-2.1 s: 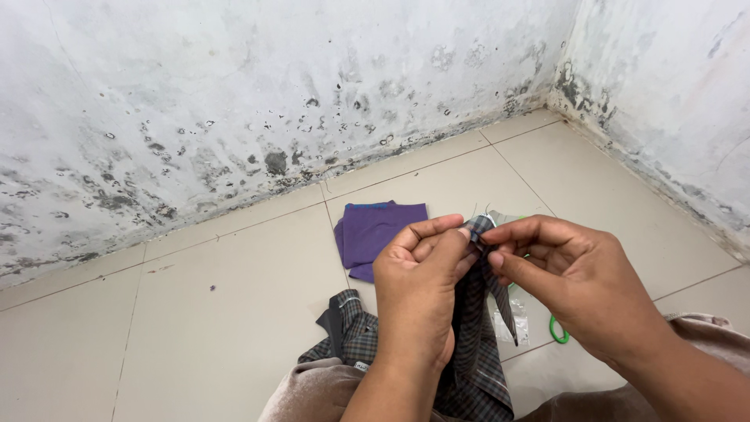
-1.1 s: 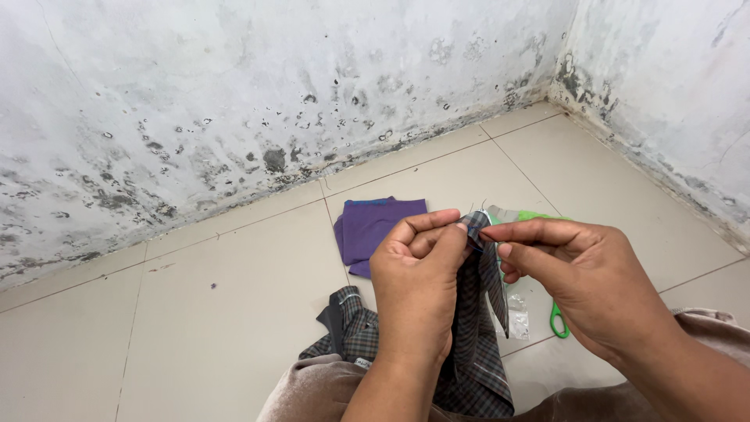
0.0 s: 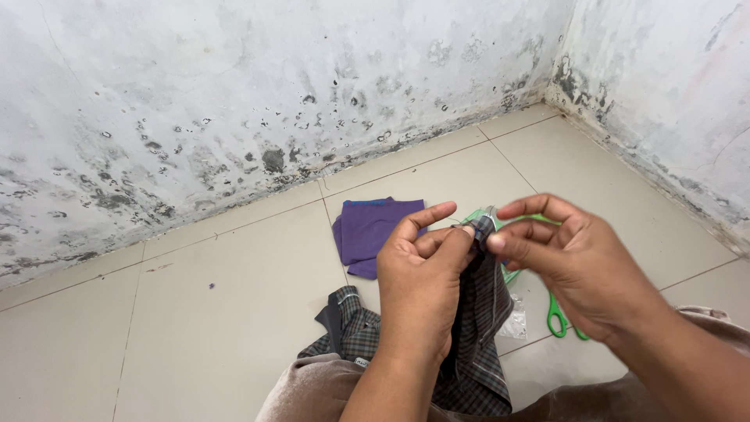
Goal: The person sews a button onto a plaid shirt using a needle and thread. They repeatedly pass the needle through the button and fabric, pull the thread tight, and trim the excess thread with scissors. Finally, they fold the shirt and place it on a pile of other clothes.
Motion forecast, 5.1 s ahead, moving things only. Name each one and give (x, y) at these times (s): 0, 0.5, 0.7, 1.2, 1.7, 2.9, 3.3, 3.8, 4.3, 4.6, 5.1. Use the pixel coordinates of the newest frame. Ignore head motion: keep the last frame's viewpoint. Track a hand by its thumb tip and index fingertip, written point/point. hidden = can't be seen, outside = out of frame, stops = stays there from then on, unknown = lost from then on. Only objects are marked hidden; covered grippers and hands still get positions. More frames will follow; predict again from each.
dark plaid shirt: (479, 322) (489, 339) (490, 342) (487, 344) (481, 329) (481, 324) (477, 326) (479, 334) (474, 335) (480, 341) (460, 328)
needle with blue thread: (486, 240) (493, 246) (504, 221) (560, 173) (499, 220) (491, 224) (603, 151) (631, 149) (612, 144) (612, 142) hidden
left hand: (467, 229)/(454, 208) (492, 253)/(468, 236) (500, 264)/(479, 237) (489, 252)/(477, 230) (463, 230)/(475, 226) (471, 235)/(476, 222) (466, 235)/(473, 223) (486, 233)/(476, 225) (463, 228)/(461, 228) (481, 234)/(472, 234) (467, 226)/(462, 232)
right hand: (502, 239)/(499, 218) (501, 237)/(493, 243) (519, 211)/(505, 220) (570, 177)/(562, 171) (525, 232)/(518, 225) (507, 231)/(494, 219) (617, 165)/(613, 159) (658, 161)/(646, 148) (635, 153)/(633, 148) (631, 145)/(630, 137) (558, 172)/(550, 172)

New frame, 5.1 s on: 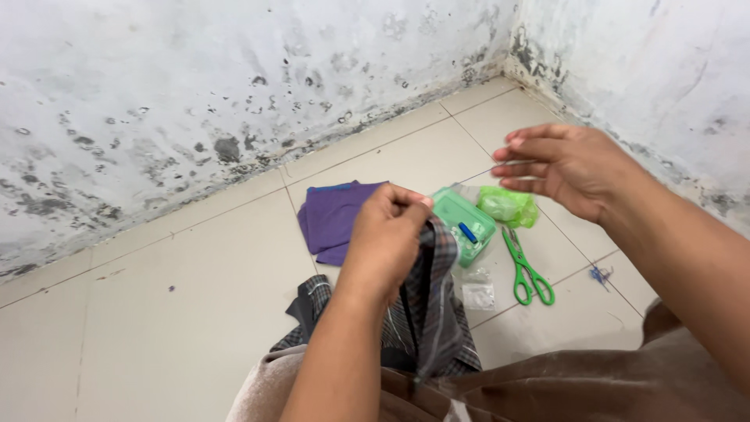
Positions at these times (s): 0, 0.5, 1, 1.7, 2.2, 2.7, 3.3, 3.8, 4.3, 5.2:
dark plaid shirt: (428, 305) (427, 291) (429, 278) (426, 282) (415, 301) (427, 307) (441, 318) (434, 300) (428, 300) (422, 290)
green scissors: (523, 266) (523, 266) (512, 265) (559, 227) (404, 246) (402, 235) (410, 225) (491, 198) (521, 265) (523, 273)
blue thread spool: (468, 232) (468, 232) (468, 232) (468, 232) (468, 232) (468, 232) (468, 232) (468, 232) (468, 232) (461, 213)
left hand: (429, 202)/(425, 208) (420, 197)/(417, 200) (423, 199)/(419, 200) (391, 190)/(391, 190) (348, 183)/(345, 184) (359, 181)/(357, 180) (379, 182)/(381, 182) (369, 184)/(369, 185) (382, 190)/(386, 195) (401, 193)/(397, 198)
right hand: (515, 141)/(509, 142) (509, 212)/(508, 213) (520, 299)/(532, 287) (582, 255)/(589, 241) (458, 261)/(454, 264) (443, 245)/(450, 265) (436, 239)/(437, 246) (482, 214)/(511, 198) (523, 283)/(534, 283) (455, 229)/(462, 231)

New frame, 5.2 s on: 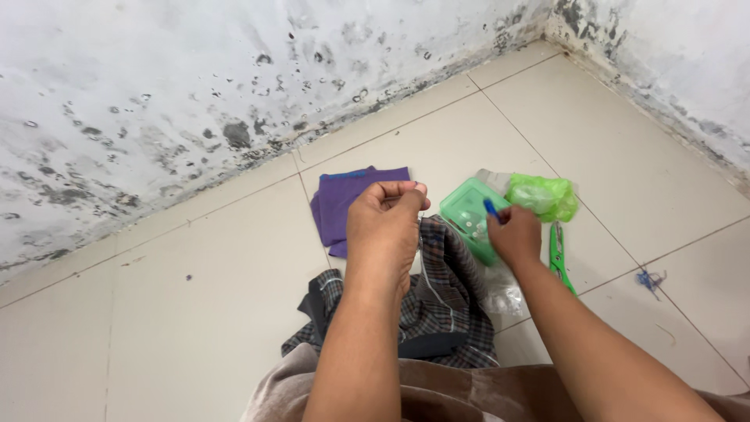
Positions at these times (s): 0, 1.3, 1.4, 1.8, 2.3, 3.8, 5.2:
dark plaid shirt: (443, 299) (423, 337) (427, 342) (427, 362) (430, 372) (435, 361) (446, 353)
blue thread spool: (492, 210) (294, 270) (287, 308) hidden (293, 376) (367, 225) (423, 181)
needle with blue thread: hidden (435, 145) (432, 132) (440, 143) (458, 173) (451, 172) (452, 184)
left hand: (422, 186)/(417, 190) (368, 167)/(389, 178) (382, 174)/(402, 187) (386, 191)/(413, 199) (400, 201)/(432, 199) (391, 181)/(415, 161) (419, 177)/(421, 164)
right hand: (485, 217)/(493, 218) (444, 125)/(425, 146) (451, 108)/(431, 131) (456, 101)/(441, 125) (484, 151)/(462, 133) (474, 194)/(475, 191) (460, 201)/(452, 183)

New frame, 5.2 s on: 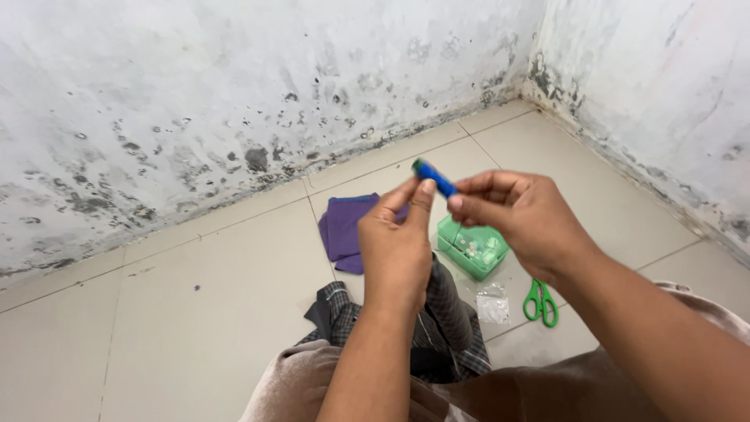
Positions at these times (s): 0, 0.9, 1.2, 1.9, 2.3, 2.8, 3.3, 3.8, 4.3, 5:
dark plaid shirt: (446, 322) (427, 280) (423, 283) (419, 242) (409, 279) (398, 314) (409, 275) (428, 296) (405, 294) (416, 283)
blue thread spool: (436, 179) (482, 253) stops
left hand: (429, 183)/(428, 177) (384, 193)/(391, 158) (382, 177)/(375, 138) (404, 273)/(364, 218) (360, 243)/(353, 244) (338, 144)/(361, 146) (312, 127)/(298, 141) (385, 170)/(385, 160) (314, 151)/(326, 153) (358, 145)/(358, 148)
right hand: (457, 204)/(451, 193) (490, 262)/(505, 249) (448, 219)/(443, 216) (432, 81)/(442, 91) (436, 117)/(445, 131) (400, 273)/(430, 265) (468, 155)/(471, 161) (427, 181)/(435, 167) (417, 257)/(424, 250) (416, 209)/(408, 180)

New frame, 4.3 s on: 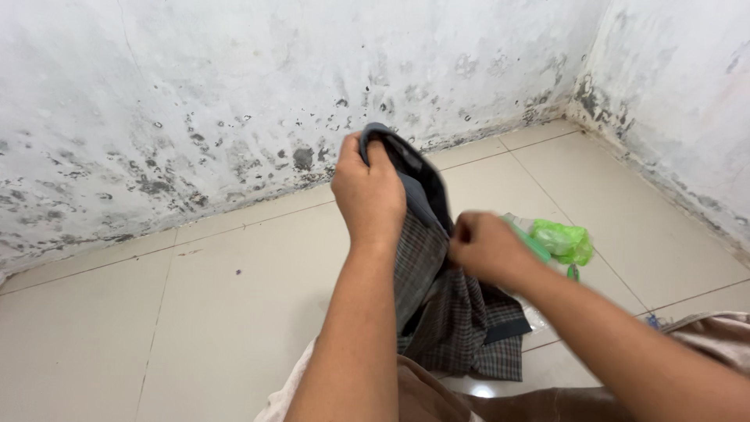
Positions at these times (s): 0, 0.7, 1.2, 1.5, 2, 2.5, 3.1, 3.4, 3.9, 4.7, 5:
dark plaid shirt: (439, 281) (451, 271) (474, 271) (477, 285) (478, 293) (478, 289) (481, 290) (483, 292) (483, 287) (471, 266) (491, 269)
left hand: (372, 139)/(380, 143) (411, 137)/(408, 142) (474, 200)/(469, 208) (451, 184)/(455, 198) (466, 200)/(468, 198) (457, 202)/(444, 189) (464, 200)/(447, 188) (473, 191)/(460, 187) (464, 194)/(446, 181) (450, 184)/(440, 193) (490, 213)/(477, 209)
right hand: (452, 251)/(459, 246) (458, 201)/(452, 174) (496, 147)/(494, 132) (471, 212)/(478, 197) (485, 208)/(481, 206) (480, 204)/(478, 199) (488, 201)/(490, 180) (485, 202)/(493, 175) (482, 202)/(493, 175) (495, 170)/(491, 179) (508, 154)/(494, 164)

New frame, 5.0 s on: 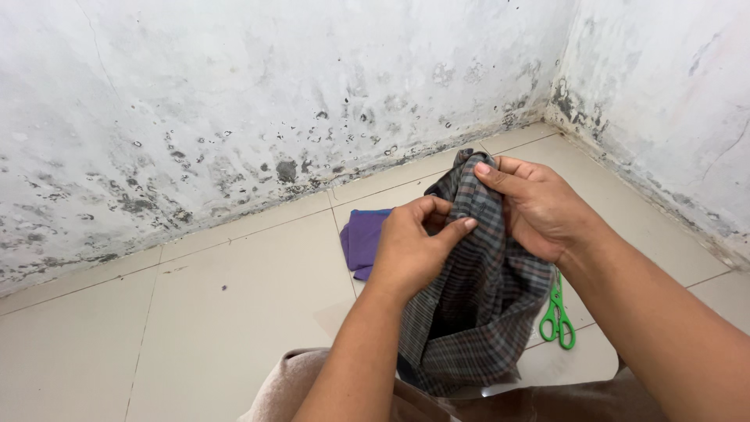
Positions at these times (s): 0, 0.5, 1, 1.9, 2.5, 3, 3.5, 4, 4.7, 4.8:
dark plaid shirt: (472, 281) (461, 289) (471, 292) (468, 289) (471, 292) (470, 301) stops
left hand: (469, 225)/(457, 221) (447, 204)/(441, 205) (463, 214)/(457, 215) (445, 210)/(430, 194) (455, 209)/(445, 196) (452, 209)/(448, 197) (448, 211)/(443, 201) (449, 211)/(436, 203) (443, 217)/(429, 207) (446, 218)/(432, 207)
right hand: (484, 165)/(471, 176) (461, 196)/(467, 199) (466, 200)/(469, 206) (483, 190)/(474, 200) (478, 198)/(474, 198) (466, 215)/(464, 205) (471, 211)/(464, 206) (467, 215)/(465, 211) (479, 220)/(473, 224) (479, 215)/(474, 217)

